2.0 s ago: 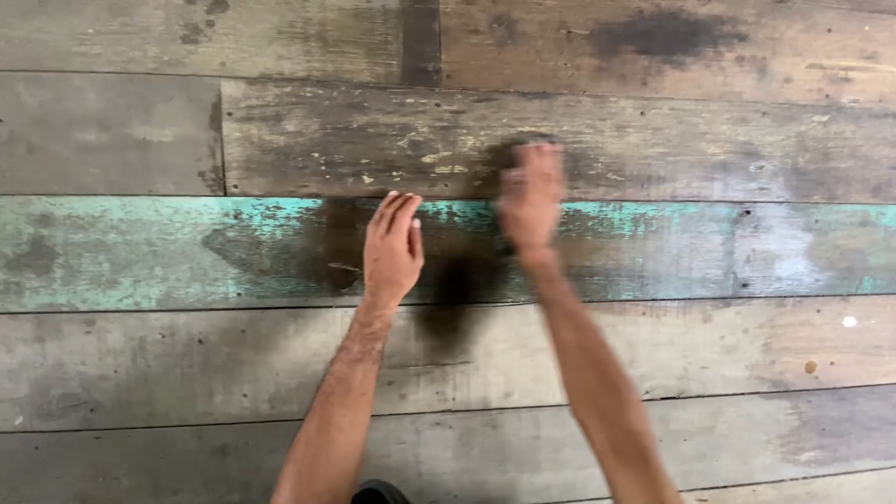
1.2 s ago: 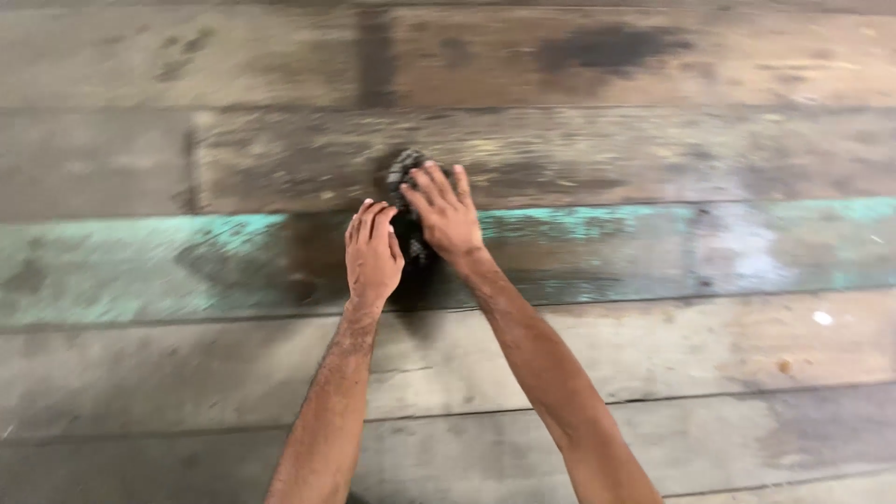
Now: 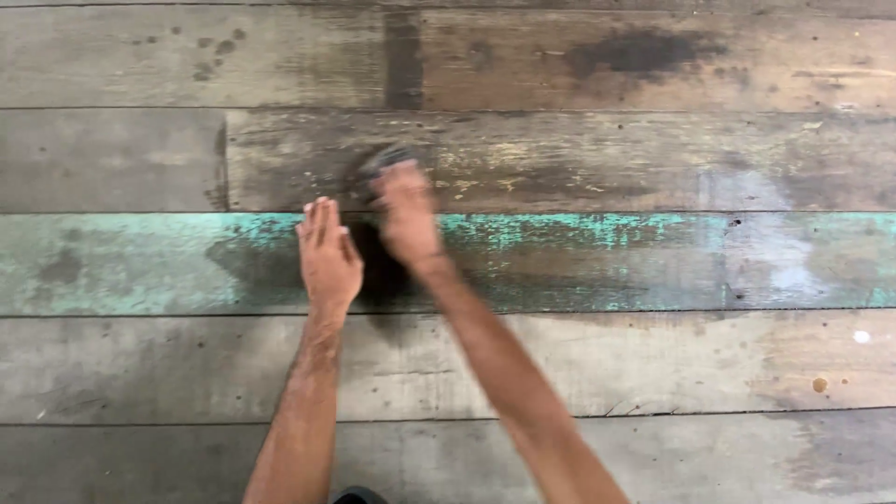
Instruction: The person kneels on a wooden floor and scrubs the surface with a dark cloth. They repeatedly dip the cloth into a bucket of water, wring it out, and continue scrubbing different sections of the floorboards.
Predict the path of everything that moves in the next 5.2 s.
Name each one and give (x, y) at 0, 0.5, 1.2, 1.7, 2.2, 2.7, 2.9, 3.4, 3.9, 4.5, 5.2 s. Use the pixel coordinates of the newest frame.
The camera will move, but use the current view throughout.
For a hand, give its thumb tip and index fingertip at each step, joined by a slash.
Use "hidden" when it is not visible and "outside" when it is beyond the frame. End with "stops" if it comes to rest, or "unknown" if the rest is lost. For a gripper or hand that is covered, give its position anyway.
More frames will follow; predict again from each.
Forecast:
dark patterned cloth: (392, 174) (428, 275) (708, 234) (603, 190) (520, 155) (446, 175) (235, 229) (402, 227) (610, 294) (704, 317) (363, 347)
left hand: (342, 234)/(333, 203) (428, 249)/(402, 232) (630, 283)/(640, 249) (444, 234)/(446, 205) (371, 223)/(367, 203) (322, 253)/(318, 226) (229, 267)/(206, 246) (335, 224)/(355, 211) (586, 287)/(571, 276) (536, 315)/(544, 293) (329, 405)/(320, 378)
right hand: (396, 201)/(375, 182) (446, 225)/(443, 233) (733, 219)/(737, 221) (594, 210)/(603, 173) (537, 189)/(545, 165) (404, 208)/(418, 166) (250, 246)/(228, 218) (438, 202)/(402, 204) (642, 277)/(636, 268) (671, 306)/(701, 288) (368, 365)/(332, 356)

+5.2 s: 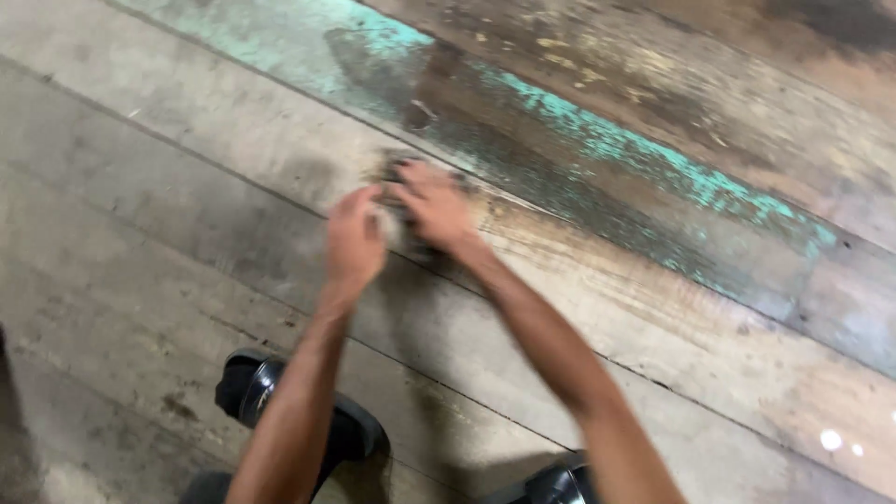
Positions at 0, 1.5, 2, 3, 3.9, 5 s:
dark patterned cloth: (417, 196) (580, 235) (351, 177) (782, 399) (703, 331) (444, 280)
left hand: (374, 216)/(377, 188) (368, 188)/(380, 174) (327, 165)/(338, 159) (523, 290)/(535, 284) (517, 295)/(536, 288) (415, 269)/(429, 260)
right hand: (413, 217)/(390, 186) (563, 227)/(589, 211) (339, 200)/(331, 172) (753, 396)/(801, 389) (686, 358)/(717, 325) (449, 323)/(440, 284)

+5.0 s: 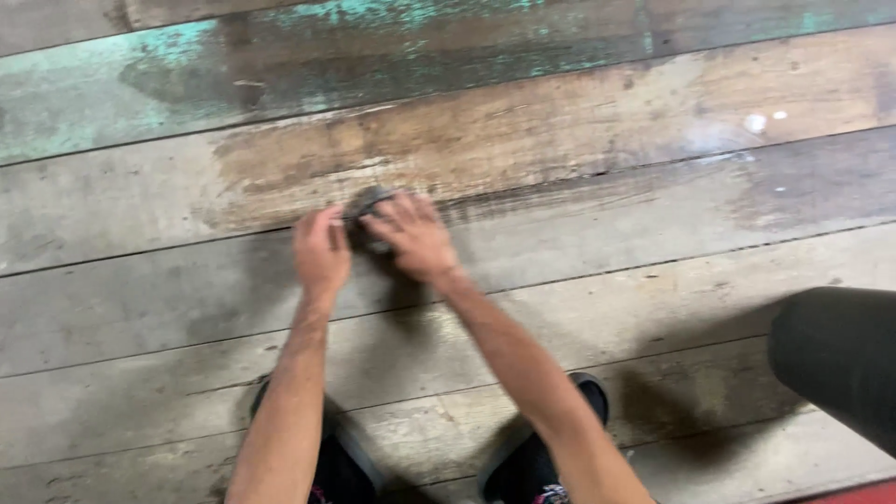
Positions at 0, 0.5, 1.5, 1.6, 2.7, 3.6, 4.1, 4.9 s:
dark patterned cloth: (371, 220) (759, 178) (306, 261) (321, 270) (678, 203) (351, 250) (660, 187) (504, 197)
left hand: (336, 223)/(340, 206) (598, 216)/(611, 205) (268, 231)/(275, 213) (296, 235)/(302, 217) (391, 237)/(403, 218) (318, 271)/(316, 263) (508, 218)/(508, 210) (382, 220)/(387, 205)
right hand: (404, 255)/(367, 223) (740, 207)/(758, 166) (282, 307)/(267, 288) (315, 312)/(292, 304) (652, 216)/(668, 194) (391, 284)/(342, 273) (650, 215)/(650, 182) (488, 229)/(486, 200)

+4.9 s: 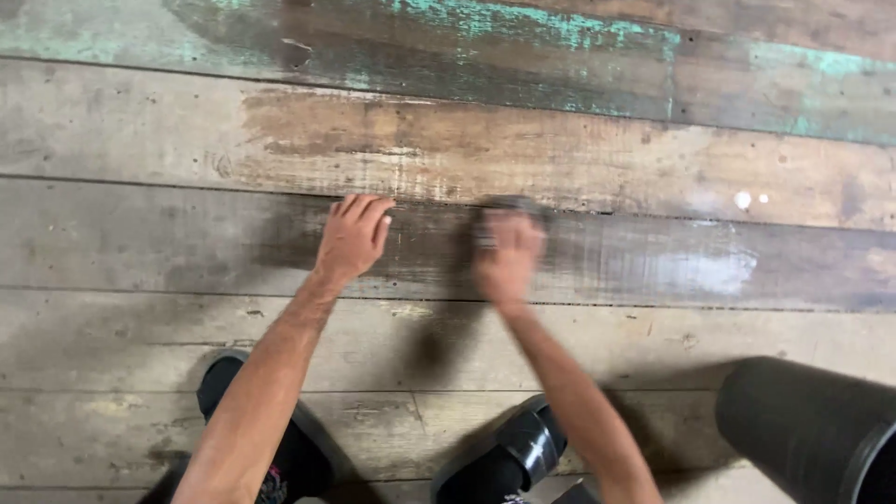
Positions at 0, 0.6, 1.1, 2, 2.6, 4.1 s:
dark patterned cloth: (507, 224) (607, 271) (704, 290) (452, 261) (429, 236) outside
left hand: (389, 219)/(396, 206) (511, 248)/(519, 238) (495, 242)/(501, 232) (408, 256)/(420, 238) (401, 257)/(413, 238) outside
right hand: (484, 251)/(490, 223) (601, 306)/(598, 268) (675, 299)/(710, 276) (470, 303)/(440, 262) (418, 276)/(406, 247) outside

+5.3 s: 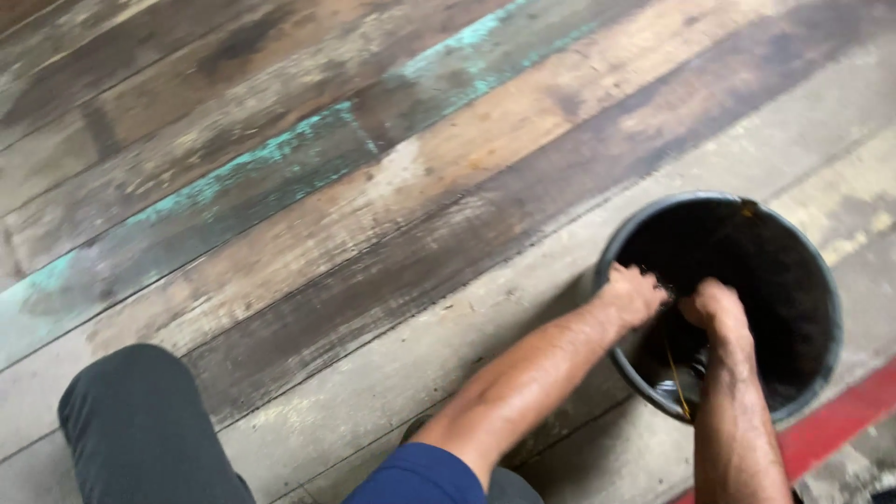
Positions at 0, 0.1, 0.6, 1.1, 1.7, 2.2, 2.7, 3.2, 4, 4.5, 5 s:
dark patterned cloth: (675, 305) (669, 302) (652, 297) (635, 292) (665, 256) (699, 239) (715, 213) (724, 229) (712, 245) (669, 280) (667, 272)
left hand: (652, 302)/(660, 303) (646, 315)/(646, 305) (652, 305)/(659, 297) (615, 289)/(613, 292) (625, 264)/(659, 237) (686, 241)/(691, 234) (683, 248)/(686, 217) (677, 249)/(693, 229) (681, 266)/(719, 226) (677, 244)/(668, 251) (656, 251)/(653, 257)
right hand: (687, 302)/(697, 304) (681, 310)/(689, 312) (660, 299)/(670, 295) (631, 295)/(641, 292) (663, 261)/(657, 257) (703, 257)/(708, 221) (710, 228)/(708, 235) (790, 228)/(797, 216) (650, 265)/(657, 248) (661, 282)/(654, 281) (656, 270)/(658, 249)

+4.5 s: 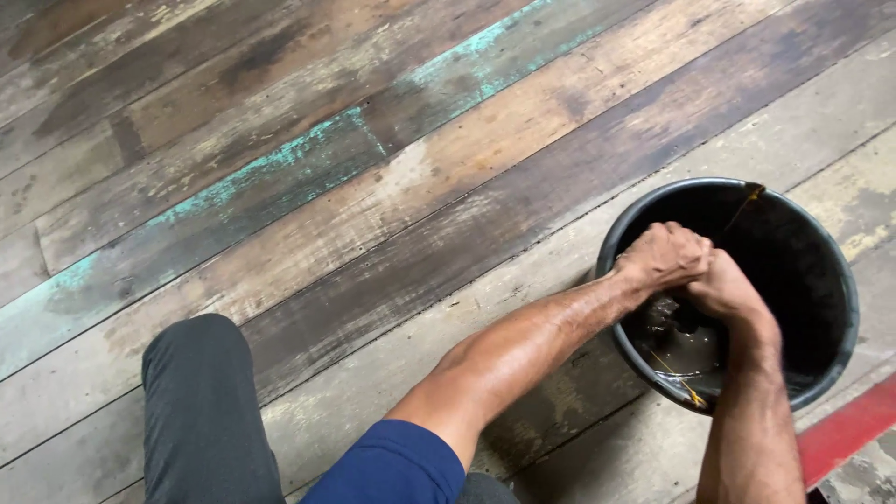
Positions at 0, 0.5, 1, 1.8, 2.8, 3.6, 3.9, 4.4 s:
dark patterned cloth: (689, 277) (686, 269) (692, 261) (730, 273) (728, 240) (719, 278) (710, 288) (713, 273)
left hand: (695, 240)/(687, 248) (675, 248)/(672, 256) (668, 247)/(677, 239) (751, 281)/(766, 249) (674, 256)/(662, 236) (725, 264)/(755, 261) (702, 266)/(696, 267) (707, 247)/(709, 248)
right hand: (680, 279)/(673, 279) (675, 267)/(676, 245) (703, 235)/(703, 233) (702, 261)/(702, 256) (742, 270)/(751, 249) (692, 286)/(689, 285) (698, 287)/(696, 296) (689, 299)/(715, 256)

